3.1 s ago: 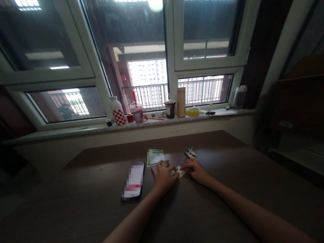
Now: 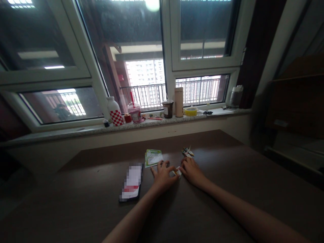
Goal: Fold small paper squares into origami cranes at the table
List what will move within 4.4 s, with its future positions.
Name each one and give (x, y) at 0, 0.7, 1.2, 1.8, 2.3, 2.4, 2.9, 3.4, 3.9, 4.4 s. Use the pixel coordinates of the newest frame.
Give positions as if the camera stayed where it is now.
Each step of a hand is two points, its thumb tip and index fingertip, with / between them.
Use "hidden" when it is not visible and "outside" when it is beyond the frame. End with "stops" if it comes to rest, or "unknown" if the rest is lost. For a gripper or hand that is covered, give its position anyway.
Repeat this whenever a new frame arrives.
right hand: (180, 167)/(181, 168) (181, 168)/(181, 167) (180, 168)/(181, 168) (179, 167)/(181, 166) (182, 165)/(181, 165) (182, 166)/(181, 165) (182, 167)/(180, 166) (180, 168)/(180, 167) (180, 171)/(180, 168) (180, 175)/(180, 168)

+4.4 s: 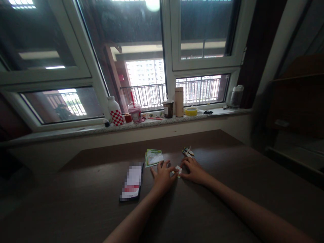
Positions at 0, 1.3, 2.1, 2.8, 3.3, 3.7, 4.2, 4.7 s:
right hand: (181, 175)/(181, 168) (180, 178)/(181, 168) (181, 169)/(182, 168) (183, 166)/(181, 166) (182, 167)/(181, 166) (181, 170)/(180, 167) (179, 178)/(180, 167) (183, 173)/(180, 167)

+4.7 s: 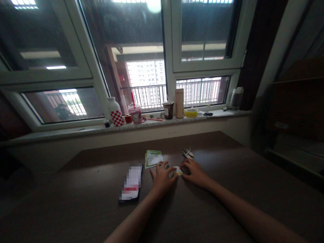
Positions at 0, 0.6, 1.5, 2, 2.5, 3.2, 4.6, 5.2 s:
right hand: (182, 175)/(180, 169) (181, 173)/(179, 171) (179, 172)/(180, 173) (180, 173)/(180, 171) (182, 172)/(179, 172) (180, 172)/(177, 172) (180, 174)/(179, 175) (180, 176)/(176, 177)

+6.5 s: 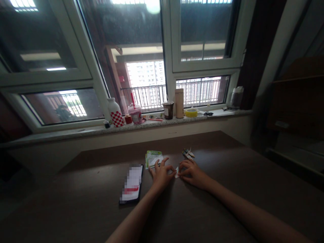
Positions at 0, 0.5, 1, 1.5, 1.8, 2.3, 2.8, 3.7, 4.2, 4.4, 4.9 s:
right hand: (180, 178)/(177, 178) (180, 178)/(178, 178) (180, 169)/(179, 171) (179, 172)/(178, 170) (179, 175)/(178, 170) (181, 171)/(179, 172) (182, 175)/(179, 174) (181, 170)/(178, 169) stops

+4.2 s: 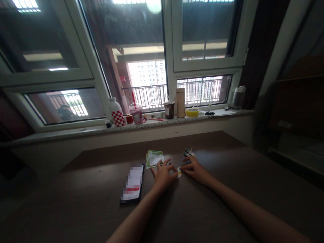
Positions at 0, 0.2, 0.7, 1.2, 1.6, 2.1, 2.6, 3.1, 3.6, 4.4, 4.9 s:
right hand: (181, 170)/(180, 169) (182, 171)/(179, 169) (182, 170)/(179, 169) (183, 173)/(180, 172) (183, 171)/(180, 170) (183, 169)/(180, 167) (183, 169)/(180, 166) (183, 168)/(183, 170) (182, 171)/(183, 169) (183, 172)/(182, 166) (184, 175)/(181, 176)

